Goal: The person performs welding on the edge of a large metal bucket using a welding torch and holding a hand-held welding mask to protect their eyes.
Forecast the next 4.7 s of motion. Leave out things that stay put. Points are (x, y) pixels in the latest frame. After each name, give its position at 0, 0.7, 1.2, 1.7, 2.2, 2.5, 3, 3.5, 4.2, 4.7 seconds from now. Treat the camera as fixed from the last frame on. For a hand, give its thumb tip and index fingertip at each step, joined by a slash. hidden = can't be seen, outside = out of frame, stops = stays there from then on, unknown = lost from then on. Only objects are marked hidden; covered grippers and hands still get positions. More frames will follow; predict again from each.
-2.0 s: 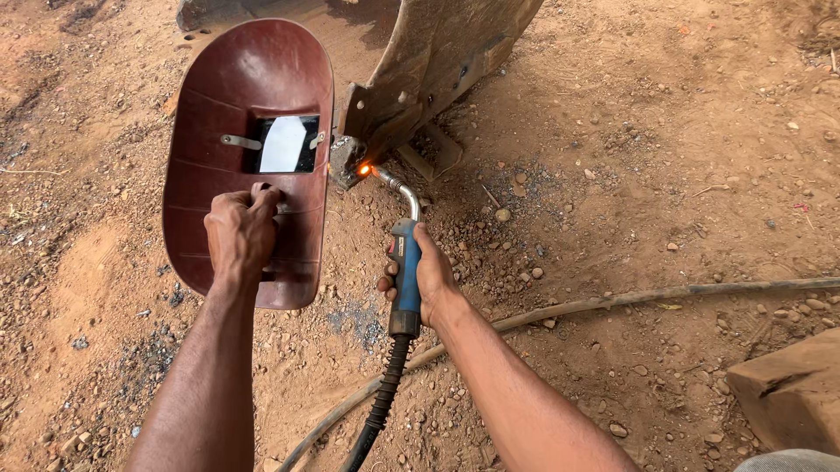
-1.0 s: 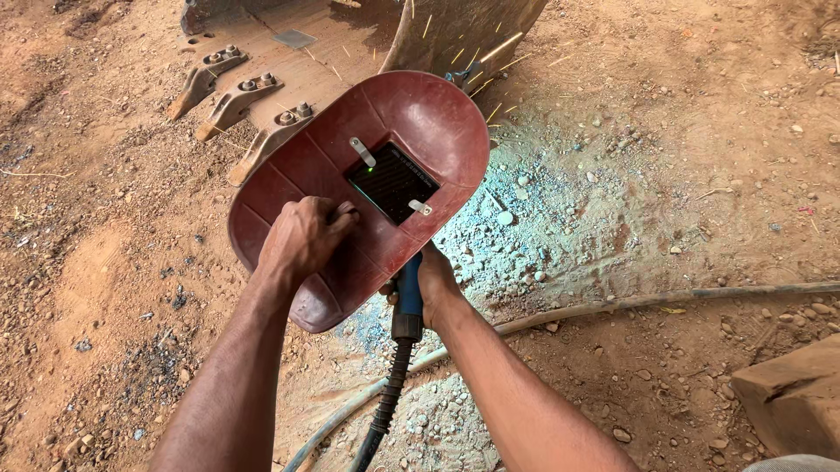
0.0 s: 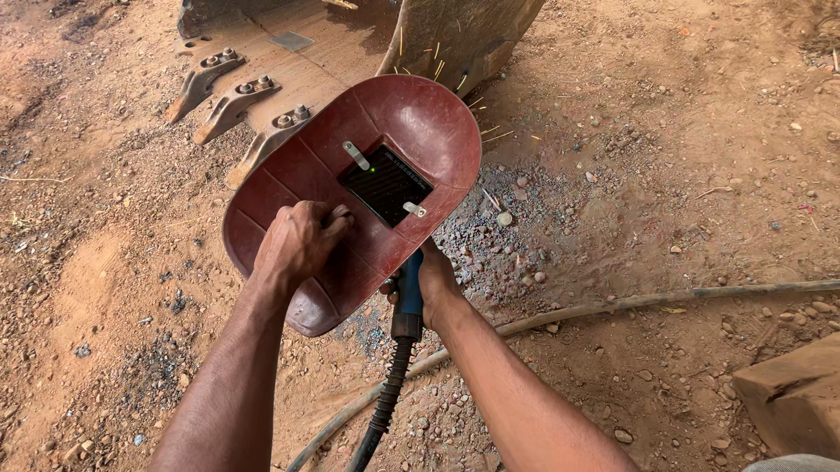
dark red hand-held welding mask: (353, 203) (350, 204) (351, 204) (352, 205) (247, 166) (238, 171) (328, 180) (339, 181) (259, 155) (322, 173)
blue-handled welding torch: (409, 279) (409, 279) (409, 278) (409, 278) (408, 264) (408, 264) (414, 265) (412, 273) (409, 268) (416, 263)
left hand: (349, 214)/(337, 227) (347, 217)/(337, 228) (348, 217)/(340, 226) (348, 216)/(340, 224) (265, 190)/(277, 205) (254, 193)/(267, 212) (327, 195)/(322, 216) (331, 191)/(328, 210) (276, 180)/(288, 206) (326, 190)/(324, 216)
right hand: (420, 227)/(395, 257) (418, 227)/(394, 254) (417, 227)/(394, 253) (419, 224)/(394, 252) (426, 223)/(396, 250) (426, 223)/(395, 249) (432, 223)/(402, 250) (429, 231)/(398, 256) (428, 227)/(399, 253) (438, 223)/(406, 246)

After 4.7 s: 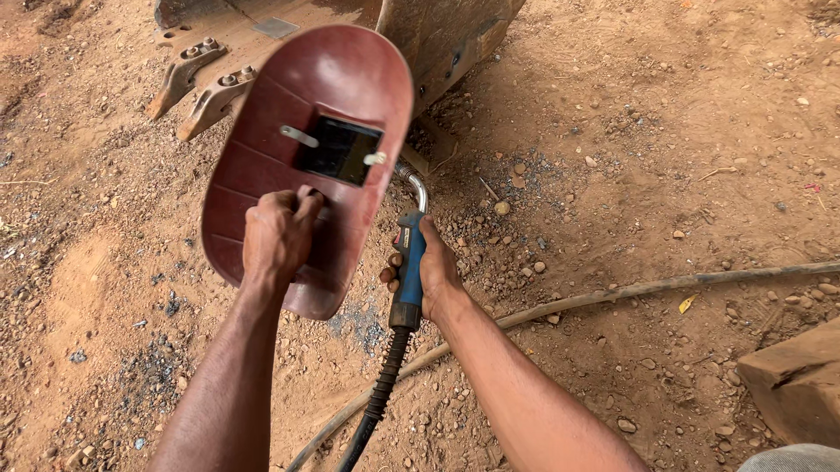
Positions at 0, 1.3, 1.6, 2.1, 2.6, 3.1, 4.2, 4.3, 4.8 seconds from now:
dark red hand-held welding mask: (308, 172) (362, 197) (360, 197) (359, 200) (303, 168) (215, 168) (359, 190) stops
blue-handled welding torch: (409, 258) (410, 276) (410, 279) (407, 280) (407, 264) (404, 263) (410, 273) stops
left hand: (313, 190)/(314, 216) (356, 211)/(342, 229) (356, 213)/(340, 231) (354, 214)/(339, 233) (303, 184)/(306, 200) (241, 192)/(255, 202) (357, 205)/(346, 214) stops
right hand: (429, 216)/(399, 242) (418, 230)/(400, 245) (415, 230)/(397, 246) (409, 235)/(396, 250) (423, 222)/(394, 250) (421, 221)/(391, 248) (415, 225)/(394, 245) (416, 226)/(395, 243) (420, 221)/(396, 244)

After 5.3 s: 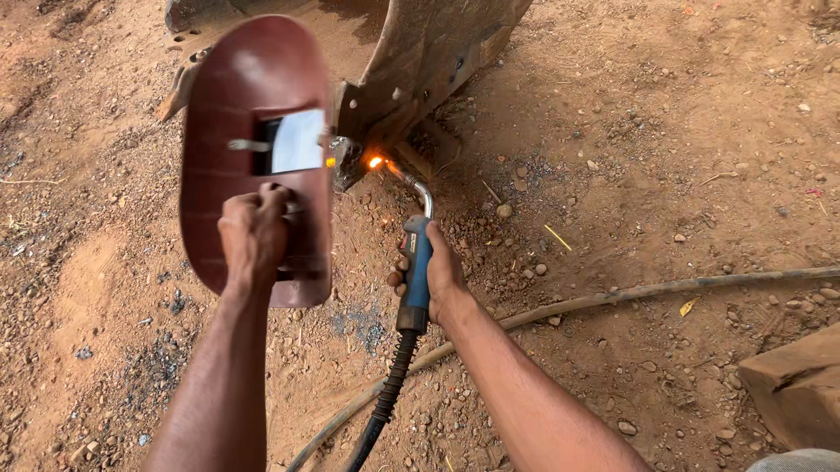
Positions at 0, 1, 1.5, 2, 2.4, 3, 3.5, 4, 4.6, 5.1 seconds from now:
dark red hand-held welding mask: (256, 163) (221, 157) (329, 179) (343, 186) (254, 152) (361, 186) (350, 207) stops
blue-handled welding torch: (417, 262) (399, 275) (402, 275) (404, 280) (399, 279) (409, 280) stops
left hand: (273, 186)/(287, 207) (246, 182)/(257, 205) (324, 189)/(317, 206) (334, 195)/(326, 216) (274, 175)/(281, 200) (356, 196)/(344, 219) (348, 214)/(332, 233) (354, 216)/(340, 230) (353, 217)/(338, 233) (348, 217)/(332, 236)
right hand: (433, 222)/(402, 249) (412, 230)/(379, 260) (413, 229)/(387, 262) (414, 236)/(388, 265) (410, 234)/(379, 265) (418, 236)/(400, 264) (413, 237)/(389, 265) (410, 240)/(387, 269) (413, 237)/(389, 266) (415, 235)/(392, 264)

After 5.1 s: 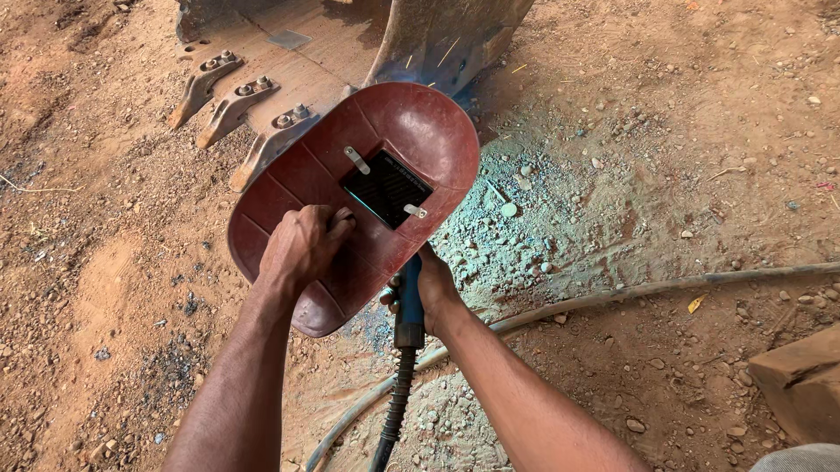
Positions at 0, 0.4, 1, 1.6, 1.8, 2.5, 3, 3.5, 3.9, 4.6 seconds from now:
dark red hand-held welding mask: (354, 207) (249, 155) (321, 175) (360, 194) (359, 195) (360, 196) (360, 199) (358, 200) (357, 200) (240, 169)
blue-handled welding torch: (411, 285) (411, 272) (412, 274) (415, 279) (415, 277) (416, 278) (416, 277) (415, 277) (416, 275) (416, 265)
left hand: (350, 216)/(335, 235) (268, 183)/(282, 198) (320, 194)/(318, 211) (357, 207)/(342, 221) (355, 209)/(342, 225) (357, 211)/(342, 226) (356, 212)/(341, 230) (355, 214)/(339, 230) (353, 216)/(339, 231) (258, 192)/(272, 206)
right hand: (418, 233)/(395, 263) (425, 229)/(394, 257) (425, 230)/(396, 258) (424, 230)/(403, 259) (425, 229)/(403, 257) (425, 228)/(401, 258) (426, 227)/(402, 258) (424, 227)/(402, 257) (427, 225)/(401, 257) (432, 222)/(402, 249)

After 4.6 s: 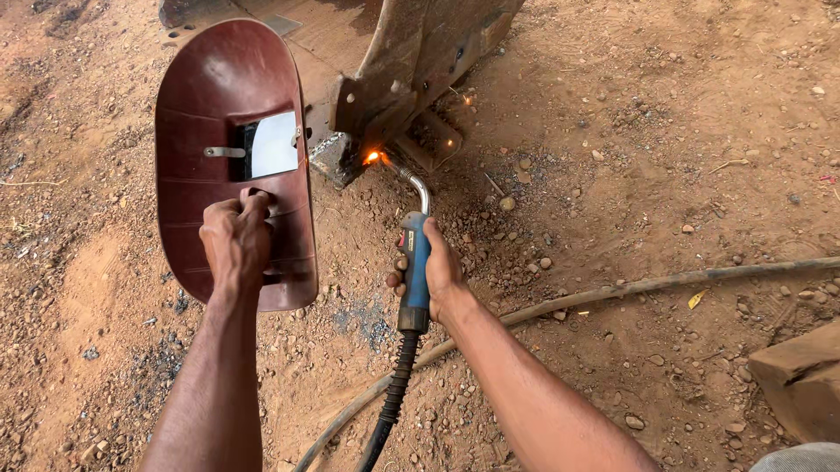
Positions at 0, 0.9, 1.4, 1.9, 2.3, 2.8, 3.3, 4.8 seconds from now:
dark red hand-held welding mask: (236, 167) (338, 181) (368, 194) (365, 197) (361, 198) (364, 201) (322, 175) (380, 190)
blue-handled welding torch: (416, 261) (419, 264) (420, 274) (420, 273) (420, 271) (417, 275) (419, 263) (429, 274)
left hand: (255, 190)/(270, 203) (337, 197)/(328, 215) (363, 208)/(349, 227) (360, 212)/(346, 228) (356, 213)/(344, 232) (360, 215)/(342, 233) (325, 195)/(319, 212) (377, 210)/(361, 221)

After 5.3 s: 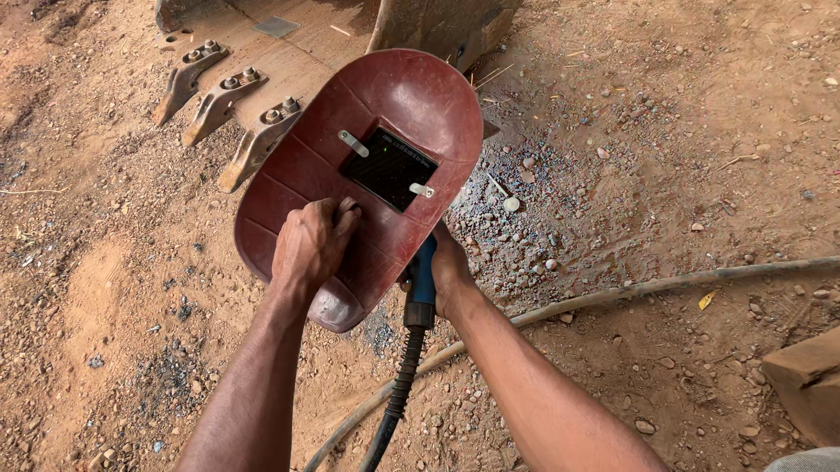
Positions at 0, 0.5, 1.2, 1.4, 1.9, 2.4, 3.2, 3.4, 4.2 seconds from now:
dark red hand-held welding mask: (358, 189) (192, 167) (238, 149) (263, 149) (343, 183) (358, 189) (350, 196) stops
blue-handled welding torch: (423, 264) (403, 267) (402, 275) (400, 274) (404, 278) stops
left hand: (356, 207)/(344, 222) (212, 193)/(241, 219) (261, 173)/(272, 200) (281, 172)/(282, 193) (339, 197)/(327, 207) (354, 203)/(341, 217) (348, 209)/(333, 223) (347, 210)/(333, 223) (346, 215)/(329, 229)
right hand: (433, 216)/(407, 241) (421, 225)/(390, 251) (414, 231)/(383, 259) (414, 230)/(381, 260) (412, 228)/(390, 265) stops

